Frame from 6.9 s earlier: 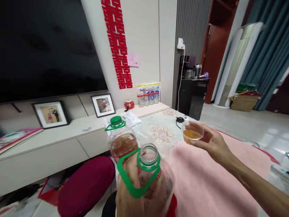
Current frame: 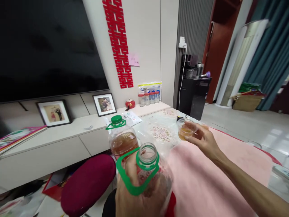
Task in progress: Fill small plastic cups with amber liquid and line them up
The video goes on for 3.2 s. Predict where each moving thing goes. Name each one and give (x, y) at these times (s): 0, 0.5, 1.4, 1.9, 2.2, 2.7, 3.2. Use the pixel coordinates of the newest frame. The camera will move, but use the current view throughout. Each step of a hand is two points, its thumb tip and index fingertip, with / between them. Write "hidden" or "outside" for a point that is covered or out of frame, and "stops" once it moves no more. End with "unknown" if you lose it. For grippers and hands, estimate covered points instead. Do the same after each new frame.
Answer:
small clear plastic cup: (186, 130) (160, 132) (146, 137) (143, 140) (138, 143) (132, 146) (162, 128)
left hand: (154, 172)/(143, 155) (151, 170)/(145, 153) (151, 173)/(145, 157) (151, 173)/(145, 158) (152, 173)/(145, 156) (153, 172)/(146, 156) (157, 169)/(139, 150)
right hand: (184, 135)/(185, 124) (163, 139)/(159, 120) (167, 135)/(149, 123) (164, 134)/(147, 123) (161, 132)/(145, 125) (161, 134)/(142, 129) (162, 138)/(161, 119)

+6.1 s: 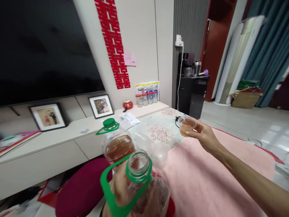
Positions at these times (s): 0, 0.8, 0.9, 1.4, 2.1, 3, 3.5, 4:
small clear plastic cup: (186, 127) (147, 137) (146, 137) (141, 139) (130, 151) (149, 129) (162, 140) (160, 152)
left hand: (151, 183)/(130, 161) (145, 182)/(134, 161) (147, 182)/(134, 162) (146, 183)/(136, 166) (145, 182)/(136, 165) (148, 178)/(135, 159) unknown
right hand: (184, 130)/(184, 120) (151, 145)/(141, 124) (152, 143)/(139, 124) (156, 140)/(133, 125) (149, 140)/(122, 136) (151, 142)/(145, 118) (159, 150)/(159, 135) (160, 151)/(162, 132)

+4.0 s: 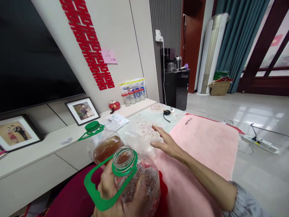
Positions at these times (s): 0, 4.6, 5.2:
open clear plastic jug with green handle: (135, 186) (154, 187) (189, 140)
left hand: (136, 170)/(117, 158) (167, 177)/(144, 161) (196, 130)/(184, 116)
right hand: (149, 144)/(150, 126) outside/(162, 165) (187, 168)/(192, 142)

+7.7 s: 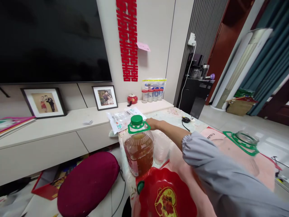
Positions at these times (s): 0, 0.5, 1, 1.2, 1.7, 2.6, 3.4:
right hand: (144, 131)/(144, 127) (149, 132)/(149, 128) (166, 132)/(167, 128) (173, 135)/(174, 133) (176, 139)/(175, 138) (183, 144)/(178, 138) (199, 214)/(192, 202)

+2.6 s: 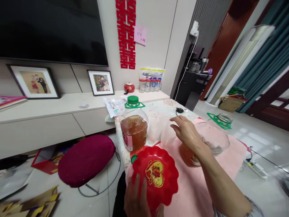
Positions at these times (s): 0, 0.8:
left hand: (156, 196)/(142, 180) (130, 166)/(136, 154)
right hand: (174, 125)/(170, 121) (180, 175)/(176, 167)

